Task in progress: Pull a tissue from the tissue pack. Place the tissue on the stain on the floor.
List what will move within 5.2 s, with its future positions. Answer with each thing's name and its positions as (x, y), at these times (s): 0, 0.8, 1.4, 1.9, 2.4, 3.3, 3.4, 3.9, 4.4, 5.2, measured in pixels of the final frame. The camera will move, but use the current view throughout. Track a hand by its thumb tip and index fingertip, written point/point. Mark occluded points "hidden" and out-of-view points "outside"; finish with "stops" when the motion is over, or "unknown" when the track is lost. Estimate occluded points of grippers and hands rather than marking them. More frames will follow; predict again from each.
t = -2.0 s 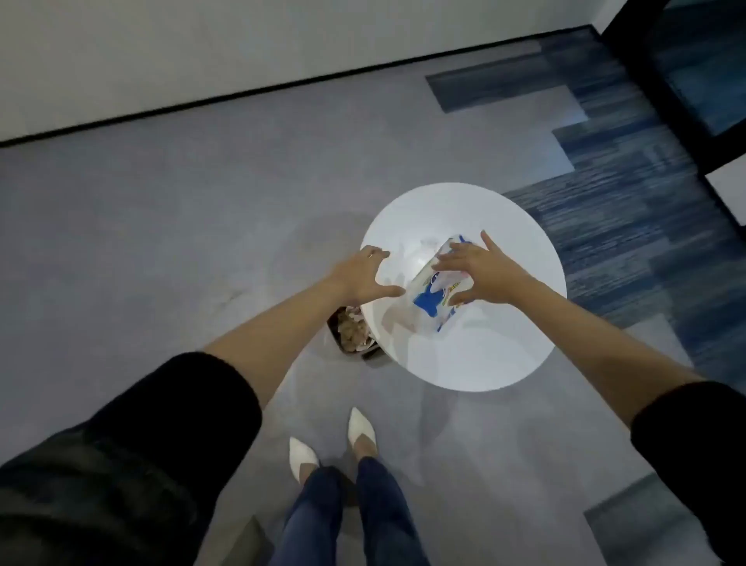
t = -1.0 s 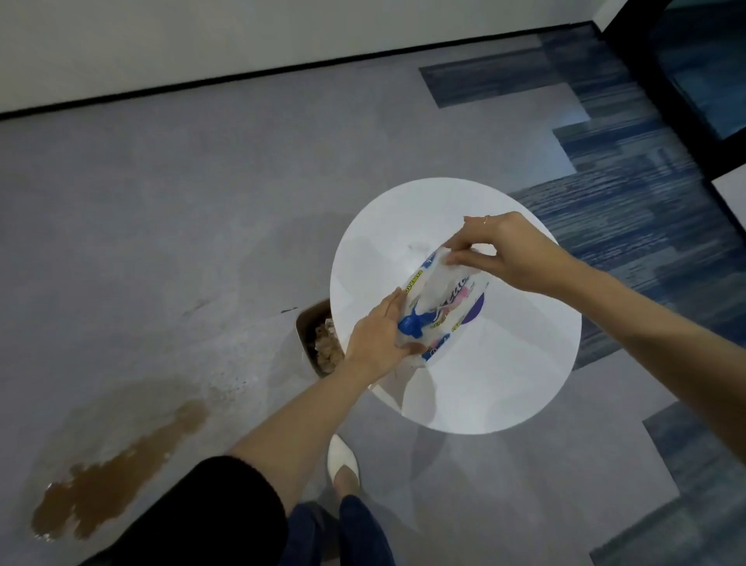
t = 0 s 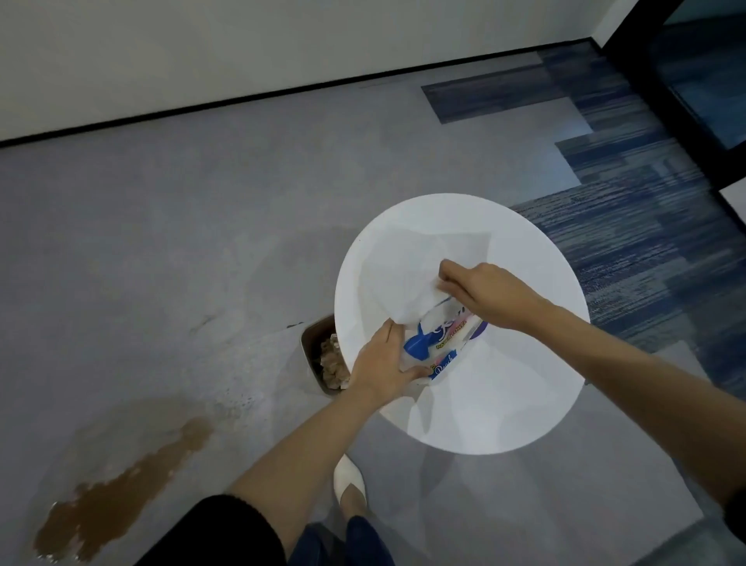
white paper tissue: (422, 263) (474, 260) (494, 101) (448, 258) (455, 260) (204, 142) (143, 160) (44, 434) outside outside
white paper tissue: hidden (434, 290) (489, 107) (431, 270) (442, 268) (243, 208) (206, 234) (67, 457) outside outside
white paper tissue: hidden hidden hidden hidden (421, 298) (210, 225) (186, 248) (63, 466) outside outside
left hand: (435, 367)/(408, 328) (433, 361)/(401, 313) (431, 361)/(398, 312) (428, 358)/(401, 323) (431, 360)/(401, 317) (272, 320)/(294, 317) (195, 343)/(231, 330) (9, 526)/(102, 458) outside outside
right hand: (439, 280)/(453, 283) (466, 274)/(506, 276) (554, 62)/(559, 100) (438, 307)/(442, 296) (445, 279)/(470, 284) (234, 144)/(220, 146) (188, 168)/(174, 173) outside/(7, 430) outside outside

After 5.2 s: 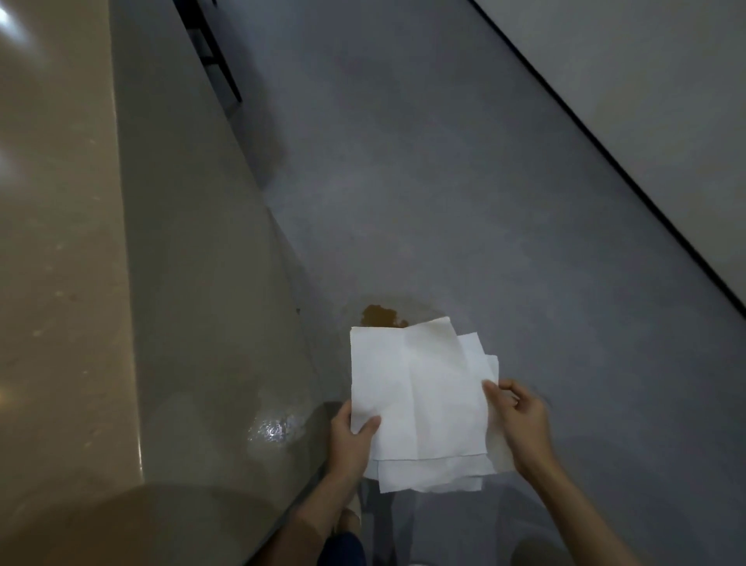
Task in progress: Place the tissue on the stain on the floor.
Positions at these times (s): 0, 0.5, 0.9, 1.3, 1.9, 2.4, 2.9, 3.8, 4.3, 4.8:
white paper tissue: (449, 408) (422, 408) (419, 415) (420, 430) (443, 409) (452, 386) (455, 420) (440, 405) (409, 413) (431, 399)
white paper tissue: (425, 406) (402, 401) (402, 410) (412, 426) (425, 409) (430, 382) (427, 399) (357, 385) (339, 373) (357, 359)
white paper tissue: (417, 393) (395, 389) (392, 400) (405, 420) (416, 403) (421, 376) (419, 396) (353, 385) (331, 368) (352, 362)
left hand: (377, 416)/(367, 400) (364, 411)/(359, 396) (368, 412)/(360, 403) (386, 415)/(381, 405) (416, 418)/(366, 377) (449, 388)/(457, 395) (429, 411)/(438, 415) (345, 402)/(351, 412) (339, 383)/(339, 389) (353, 369)/(351, 366)
right hand: (486, 383)/(486, 401) (465, 391)/(466, 389) (459, 391)/(460, 405) (442, 426)/(446, 429) (449, 410)/(450, 409) (454, 421)/(444, 409) (464, 412)/(451, 416) (446, 412)/(448, 414) (420, 406)/(423, 411) (448, 382)/(451, 384)

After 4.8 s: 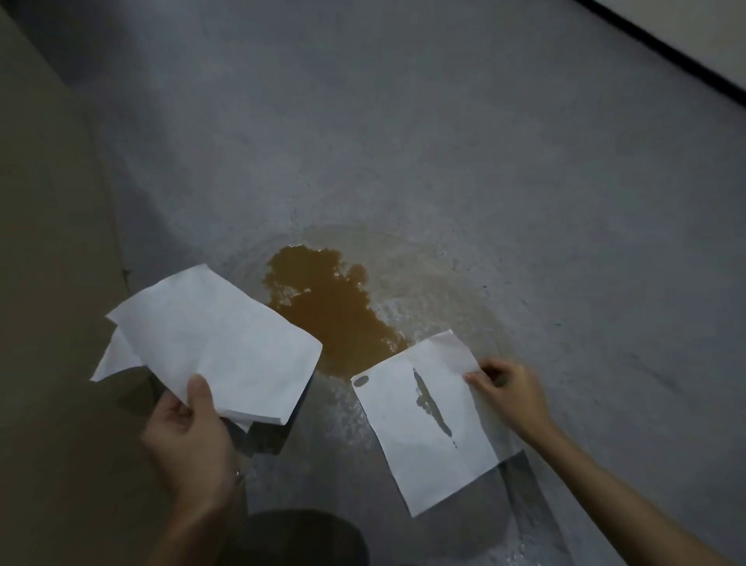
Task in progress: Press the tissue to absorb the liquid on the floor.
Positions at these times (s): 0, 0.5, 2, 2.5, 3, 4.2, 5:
white paper tissue: (216, 344) (217, 372) (288, 431) (314, 452) (323, 457) (349, 357) (349, 367)
white paper tissue: (198, 352) (199, 376) (279, 413) (308, 432) (315, 441) (182, 422) (181, 426)
left hand: (194, 374)/(201, 366) (194, 402)/(200, 386) (252, 439)/(248, 412) (274, 461)/(209, 407) (279, 466)/(279, 445) (184, 468)/(136, 441) (200, 463)/(156, 428)
right hand: (466, 375)/(472, 379) (458, 377)/(467, 345) (346, 391)/(323, 392) (359, 406)/(367, 384) (366, 401)/(355, 406) (382, 315)/(385, 316) (351, 367)/(357, 318)

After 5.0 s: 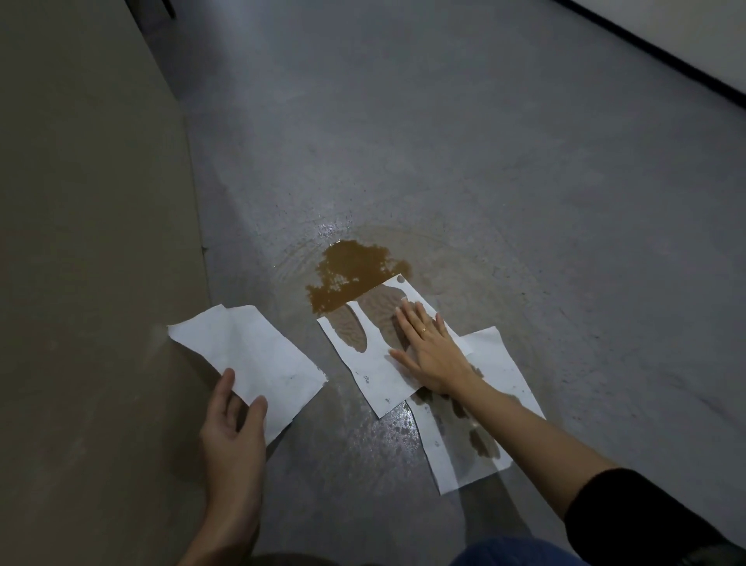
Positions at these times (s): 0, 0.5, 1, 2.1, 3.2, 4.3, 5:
white paper tissue: (251, 362) (257, 359) (317, 358) (327, 290) (344, 278) stops
left hand: (263, 395)/(231, 361) (276, 381)/(251, 343) (303, 369)/(315, 337) (289, 423)/(294, 393) (283, 427)/(287, 393) (292, 423)/(302, 395) (301, 438)/(315, 410)
right hand: (391, 346)/(399, 306) (372, 346)/(391, 311) (354, 325)/(335, 348) (346, 243)/(345, 250) (355, 272)/(362, 246) (376, 313)/(382, 282) (403, 309)/(402, 285)

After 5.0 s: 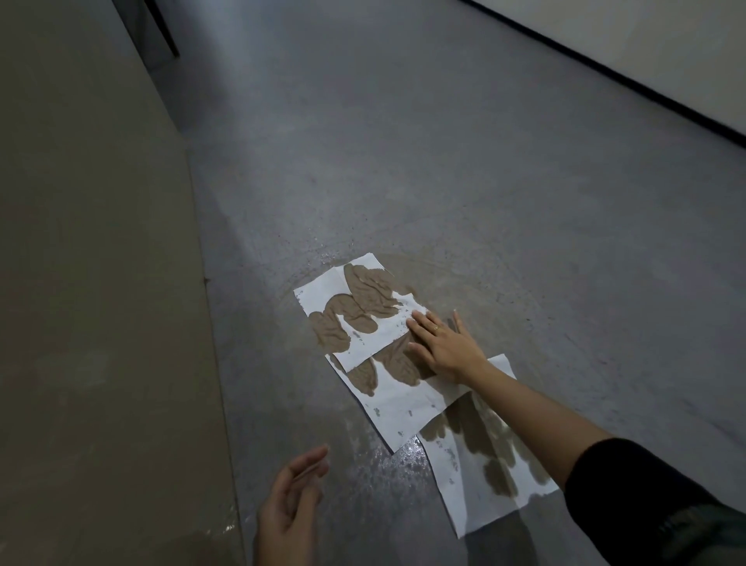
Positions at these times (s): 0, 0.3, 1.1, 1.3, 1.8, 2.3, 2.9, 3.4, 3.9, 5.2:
left hand: (312, 481)/(328, 451) (331, 481)/(340, 462) (322, 491)/(341, 472) (329, 479)/(339, 456) (338, 498)/(353, 480) (360, 509)/(380, 494) (495, 546)/(489, 484) (489, 524)/(468, 471) (491, 518)/(475, 458) (436, 455)/(406, 417)
right hand: (412, 339)/(408, 313) (402, 328)/(405, 297) (395, 305)/(404, 279) (405, 298)/(416, 271) (487, 390)/(490, 353) (502, 430)/(512, 387) (514, 478)/(521, 426) (513, 471)/(518, 423) (504, 436)/(500, 394) (451, 394)/(461, 354)

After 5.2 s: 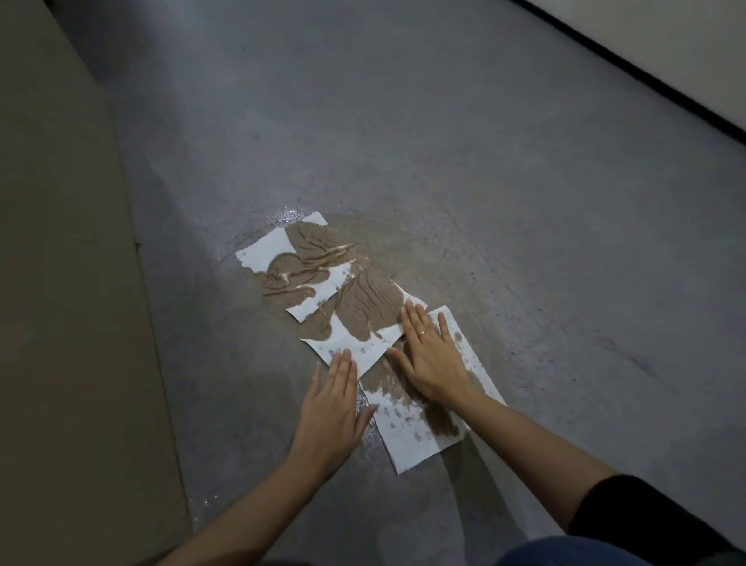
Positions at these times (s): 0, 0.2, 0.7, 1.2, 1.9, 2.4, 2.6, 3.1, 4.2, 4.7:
left hand: (376, 400)/(351, 368) (372, 398)/(350, 365) (356, 377)/(339, 336) (358, 355)/(345, 321) (373, 382)/(359, 344) (378, 388)/(365, 348) (373, 384)/(361, 343) (333, 308)/(322, 285) (327, 290)/(315, 264) (299, 260)/(280, 236)
right hand: (391, 343)/(404, 306) (380, 373)/(374, 333) (369, 380)/(359, 344) (376, 367)/(372, 330) (395, 348)/(400, 312) (403, 340)/(406, 305) (402, 337)/(404, 304) (344, 301)/(336, 272) (339, 289)/(334, 266) (408, 312)/(410, 280)

